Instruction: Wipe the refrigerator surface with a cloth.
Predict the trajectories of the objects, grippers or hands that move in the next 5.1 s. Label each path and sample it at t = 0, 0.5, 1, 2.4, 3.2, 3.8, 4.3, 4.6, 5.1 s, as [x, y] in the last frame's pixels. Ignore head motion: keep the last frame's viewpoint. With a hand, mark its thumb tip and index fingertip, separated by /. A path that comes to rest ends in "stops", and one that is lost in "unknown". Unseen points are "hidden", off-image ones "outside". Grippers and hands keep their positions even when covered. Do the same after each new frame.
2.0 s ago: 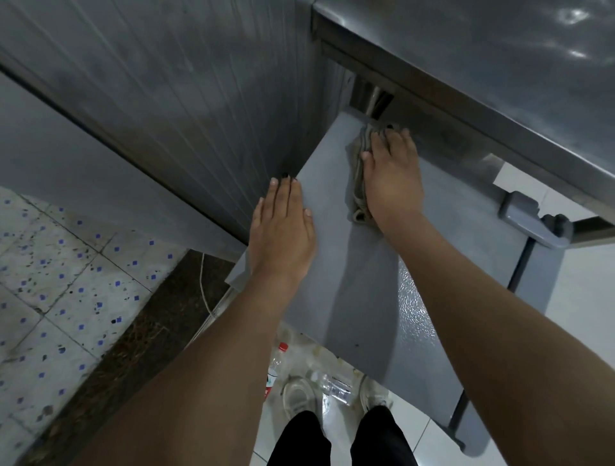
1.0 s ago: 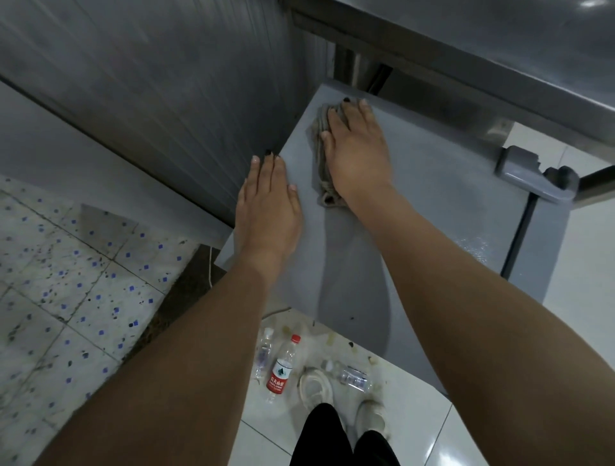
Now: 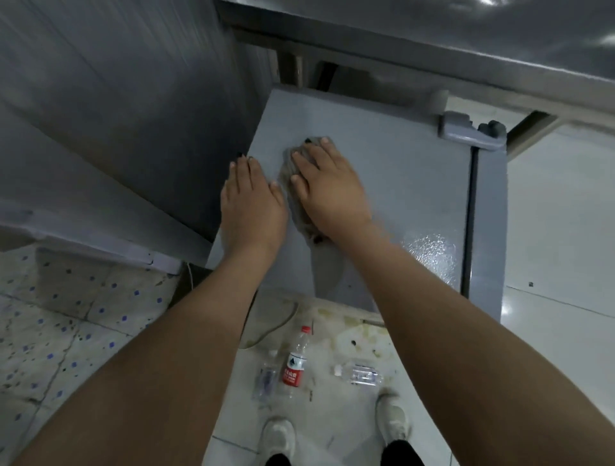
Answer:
gray-brown cleaning cloth: [304, 188] [372, 208] [335, 188] [310, 278] [262, 331] [249, 299] [243, 287] [252, 287] [250, 285]
left hand: [267, 180]/[244, 155] [270, 183]/[246, 157] [269, 180]/[246, 155] [263, 225]/[272, 196] [226, 294]/[205, 250] [232, 280]/[227, 256] [236, 279]/[232, 257] [242, 276]/[225, 279] [226, 293]/[236, 255]
right hand: [295, 174]/[301, 162] [377, 187]/[393, 164] [332, 168]/[341, 147] [316, 251]/[337, 232] [257, 322]/[277, 292] [243, 301]/[249, 288] [232, 286]/[233, 275] [248, 283]/[248, 278] [241, 281]/[237, 274]

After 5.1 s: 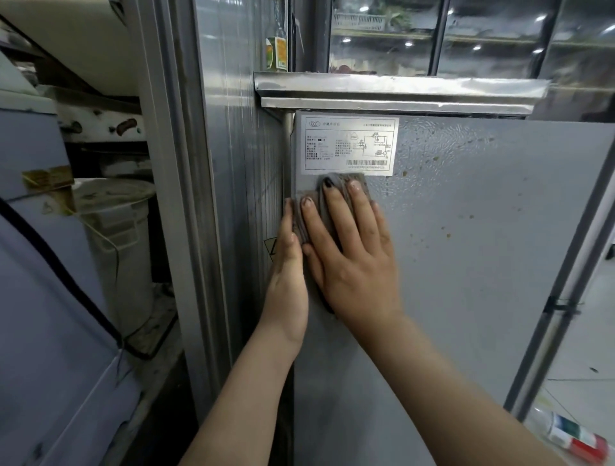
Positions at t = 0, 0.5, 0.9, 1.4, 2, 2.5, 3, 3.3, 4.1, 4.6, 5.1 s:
gray-brown cleaning cloth: [329, 231] [357, 263] [397, 190] [419, 243] [447, 229] [476, 166] [480, 243] [522, 179] [550, 187] [530, 248] [506, 251]
left hand: [302, 221]/[299, 195] [325, 230]/[296, 197] [359, 225]/[277, 198] [364, 213]/[313, 180] [394, 213]/[379, 194] [419, 197]/[392, 193] [437, 200]/[410, 199] [439, 201]/[417, 197] [466, 213]/[447, 203] [466, 229]/[447, 221] [451, 229]/[439, 215]
right hand: [311, 233]/[314, 194] [342, 266]/[349, 229] [389, 181]/[405, 136] [406, 237]/[424, 196] [434, 222]/[455, 182] [474, 149]/[488, 108] [466, 236]/[486, 196] [526, 158]/[546, 120] [556, 165]/[575, 130] [520, 231]/[541, 196] [496, 236]/[510, 202]

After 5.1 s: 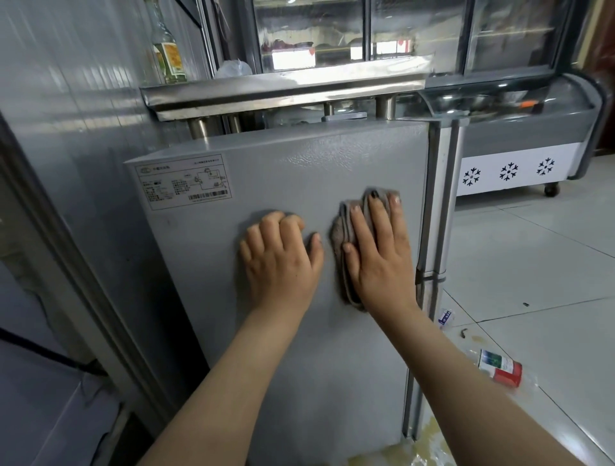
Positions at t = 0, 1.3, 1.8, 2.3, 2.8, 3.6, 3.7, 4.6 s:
gray-brown cleaning cloth: [359, 245] [283, 297] [220, 301] [234, 344] [220, 326] [251, 319] [255, 327] [294, 329]
left hand: [312, 233]/[295, 225] [220, 280]/[204, 277] [187, 308]/[180, 300] [192, 325]/[189, 318] [185, 327]/[190, 319] [204, 329]/[198, 322] [217, 328]/[204, 321] [252, 330]/[235, 320]
right hand: [350, 234]/[358, 202] [272, 280]/[278, 249] [207, 292]/[218, 258] [225, 344]/[224, 318] [209, 318]/[211, 288] [243, 306]/[248, 274] [247, 316]/[252, 285] [281, 323]/[297, 290]

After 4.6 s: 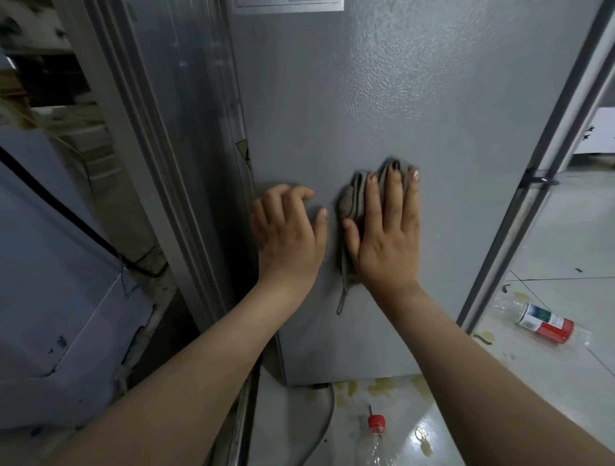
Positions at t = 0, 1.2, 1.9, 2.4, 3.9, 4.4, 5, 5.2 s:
gray-brown cleaning cloth: [365, 219] [460, 192] [470, 215] [449, 249] [333, 263] [306, 263] [308, 311] [305, 316]
left hand: [321, 209]/[303, 195] [386, 212]/[370, 195] [388, 212]/[370, 196] [389, 209]/[371, 196] [286, 266]/[274, 254] [275, 274]/[275, 267] [270, 281]/[275, 265] [268, 291]/[276, 265]
right hand: [350, 211]/[377, 173] [461, 172]/[490, 137] [474, 192]/[508, 158] [441, 236]/[468, 204] [329, 253]/[354, 240] [300, 240]/[326, 244] [297, 301]/[319, 298] [298, 301]/[320, 303]

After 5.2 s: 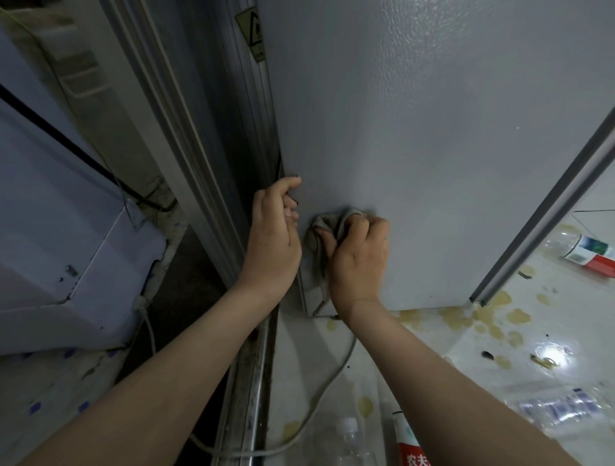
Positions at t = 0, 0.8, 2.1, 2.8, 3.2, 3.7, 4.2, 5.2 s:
gray-brown cleaning cloth: [331, 240] [320, 230] [399, 248] [436, 210] [431, 235] [483, 183] [475, 221] [536, 166]
left hand: [286, 208]/[295, 177] [290, 226]/[297, 177] [360, 218]/[336, 197] [369, 209]/[343, 200] [371, 209]/[344, 200] [384, 201]/[360, 199] stops
right hand: [322, 222]/[348, 225] [314, 208]/[340, 211] [386, 237]/[413, 227] [420, 198]/[458, 177] [425, 226]/[449, 207] [487, 152]/[530, 136] [477, 190]/[508, 180] [566, 127]/[597, 107]

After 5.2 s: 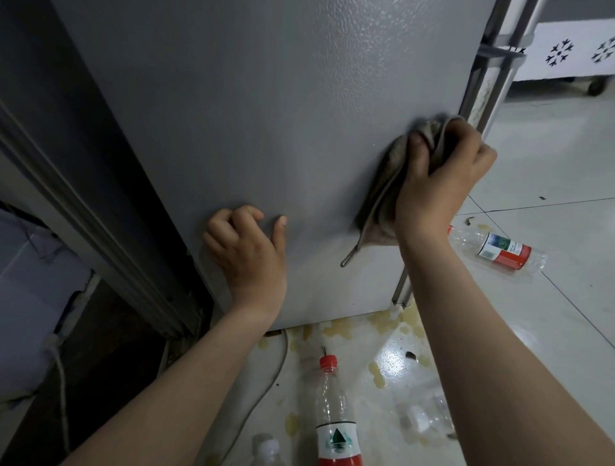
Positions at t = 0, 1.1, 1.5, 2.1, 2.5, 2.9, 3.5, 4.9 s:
gray-brown cleaning cloth: [404, 179] [372, 268] [369, 295] [325, 249] [321, 288] [255, 262] [228, 274] [291, 260]
left hand: [278, 219]/[254, 219] [280, 226]/[254, 223] [279, 230]/[253, 226] [273, 238]/[248, 228] [237, 247]/[213, 234] [219, 248]/[207, 232] [205, 252]/[198, 236] [239, 265]/[215, 243]
right hand: [419, 143]/[442, 126] [372, 257]/[386, 246] [381, 281]/[393, 274] [326, 230]/[347, 223] [325, 275]/[338, 270] [258, 240]/[276, 233] [227, 254]/[246, 248] [288, 240]/[316, 234]

